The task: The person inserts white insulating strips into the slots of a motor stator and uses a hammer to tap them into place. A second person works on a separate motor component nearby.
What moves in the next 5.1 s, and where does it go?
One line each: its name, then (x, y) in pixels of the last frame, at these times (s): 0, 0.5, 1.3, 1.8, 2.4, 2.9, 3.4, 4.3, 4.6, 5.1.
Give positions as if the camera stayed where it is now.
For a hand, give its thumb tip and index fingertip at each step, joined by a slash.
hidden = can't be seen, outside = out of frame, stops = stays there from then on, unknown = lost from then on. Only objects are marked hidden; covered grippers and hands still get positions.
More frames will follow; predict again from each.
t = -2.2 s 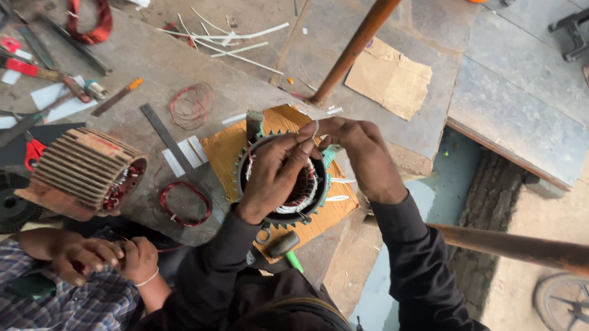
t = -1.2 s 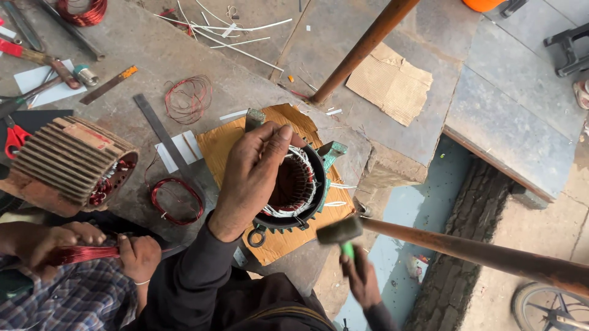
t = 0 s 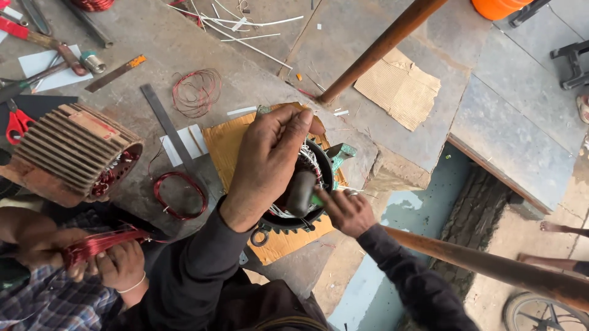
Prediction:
mallet with green handle: (306, 195) (302, 167) (325, 148) (301, 174) (299, 176) (300, 180) (323, 159) (283, 244) (283, 251) (283, 251)
white binding string: (306, 147) (307, 140) (307, 116) (308, 101) (309, 102) (303, 109) (308, 107) (349, 95) (371, 90) (360, 93)
left hand: (309, 114)/(318, 136) (307, 112)/(316, 132) (312, 108)/(318, 131) (309, 103)/(319, 126) (308, 104)/(317, 127) (308, 106)/(318, 130) (313, 105)/(322, 127) (357, 92)/(362, 112) (375, 94)/(364, 118) (390, 49)/(385, 68)
right hand: (328, 203)/(321, 186) (321, 184)/(308, 168) (327, 169)/(335, 153) (315, 186)/(302, 170) (319, 182)/(304, 165) (319, 186)/(309, 167) (327, 180)/(336, 163) (281, 251)/(286, 246) (280, 263)/(296, 265) (349, 109)/(336, 106)

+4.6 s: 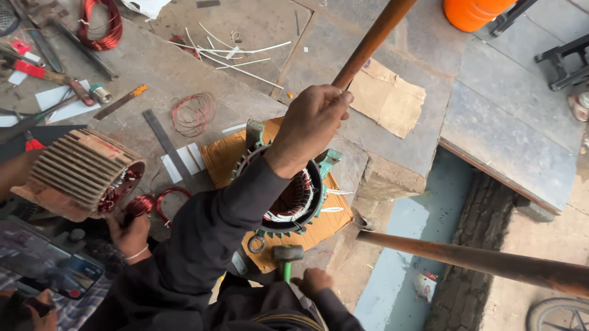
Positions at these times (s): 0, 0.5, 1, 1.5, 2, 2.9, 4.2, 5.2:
white binding string: (345, 96) (340, 101) (353, 92) (329, 104) (319, 110) (301, 158) (306, 158) (303, 162)
left hand: (348, 98)/(343, 120) (360, 63)/(360, 79) (300, 94)/(293, 112) (282, 190)/(292, 165) (278, 183)/(296, 161) (280, 190)/(296, 161) stops
right hand: (289, 276)/(305, 278) (333, 116)/(322, 115) (374, 65)/(363, 62) (364, 47)/(354, 44) (351, 45)/(340, 46) (306, 174)/(300, 159) (310, 169)/(306, 155) (308, 180)/(308, 161)

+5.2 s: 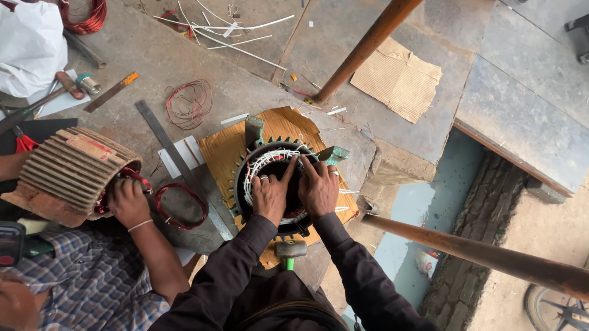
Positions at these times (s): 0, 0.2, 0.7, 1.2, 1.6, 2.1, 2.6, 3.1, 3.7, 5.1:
white binding string: (300, 156) (300, 156) (302, 156) (307, 153) (306, 137) (319, 105) (300, 151) (298, 154) (297, 109) (294, 149)
left hand: (273, 187)/(292, 156) (274, 187)/(292, 156) (274, 188)/(292, 158) (271, 187)/(293, 158) (272, 186)/(293, 157) (272, 186)/(293, 157) (273, 186)/(292, 160) (273, 188)/(292, 160) (272, 185)/(291, 157) (287, 178)/(282, 173)
right hand: (306, 176)/(305, 155) (304, 173)/(304, 153) (307, 160)/(311, 147) (316, 153)/(318, 151) (313, 129)/(314, 120) (363, 10)/(364, 3) (307, 149)/(311, 130) (295, 134)/(296, 135) (325, 46)/(305, 52) (301, 173)/(298, 151)

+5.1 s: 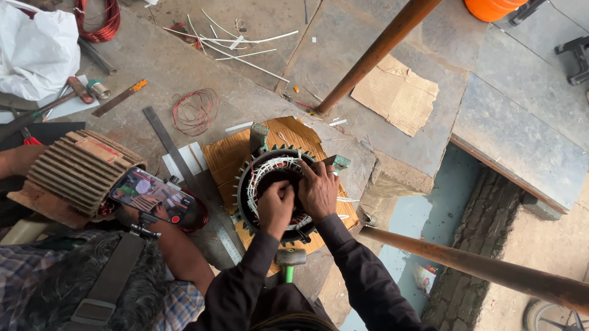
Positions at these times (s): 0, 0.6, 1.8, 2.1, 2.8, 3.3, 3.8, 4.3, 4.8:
white binding string: (298, 159) (298, 160) (297, 159) (296, 161) (299, 157) (294, 169) (317, 207) (303, 197) (292, 165)
left hand: (291, 188)/(286, 182) (291, 173)/(285, 171) (292, 170)/(285, 166) (289, 170)/(283, 169) (292, 164)/(287, 165) (298, 186)/(293, 193) (346, 260)/(346, 247) (336, 236)/(338, 207) (305, 182)/(316, 164)
right hand: (305, 183)/(302, 161) (305, 182)/(302, 161) (305, 179)/(301, 160) (304, 180)/(300, 160) (302, 174)/(301, 158) (307, 177)/(303, 159) (301, 175)/(300, 155) (300, 202)/(305, 178) (274, 209)/(287, 183)

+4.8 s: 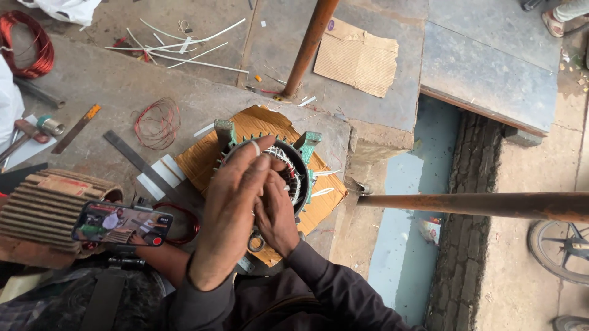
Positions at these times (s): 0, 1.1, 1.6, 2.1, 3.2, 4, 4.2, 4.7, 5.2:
mallet with green handle: (290, 243) (290, 243) (290, 243) (290, 243) (316, 249) (273, 198) (266, 208) (273, 187) (296, 147)
white binding string: (257, 150) (265, 112) (261, 91) (263, 108) (266, 133) (268, 138) stops
left hand: (263, 158)/(276, 142) (269, 140)/(267, 134) (261, 133)/(261, 137) (257, 126)/(250, 130) (258, 123)/(249, 127) (258, 130)/(253, 132) stops
right hand: (254, 198)/(261, 170) (271, 84)/(259, 89) (260, 29)/(248, 32) (272, 82)/(279, 79) (314, 259)/(316, 263) (284, 199)/(287, 179) (282, 211)/(282, 190) (281, 193)/(288, 177) (293, 165)/(300, 158)

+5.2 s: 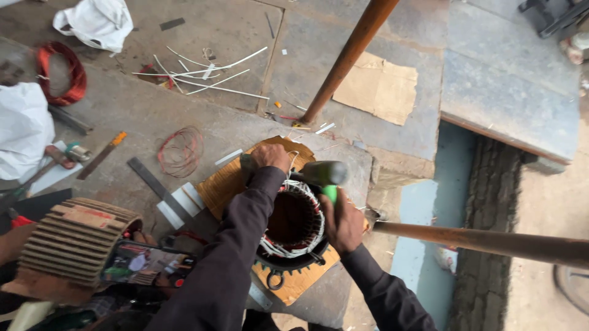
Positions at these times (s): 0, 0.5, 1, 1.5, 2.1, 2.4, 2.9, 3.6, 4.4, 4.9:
mallet with green handle: (325, 179) (321, 221) (315, 245) (309, 249) (291, 236) (298, 203) (297, 217) (307, 181) (322, 186) (296, 235)
right hand: (320, 197)/(327, 189) (322, 236)/(328, 224) (320, 257)/(325, 245) (321, 262)/(323, 244) (306, 246)/(306, 226) (311, 226)/(313, 205) (311, 222)/(315, 203) (310, 199)/(318, 191) (318, 205)/(325, 193) (306, 228)/(312, 212)

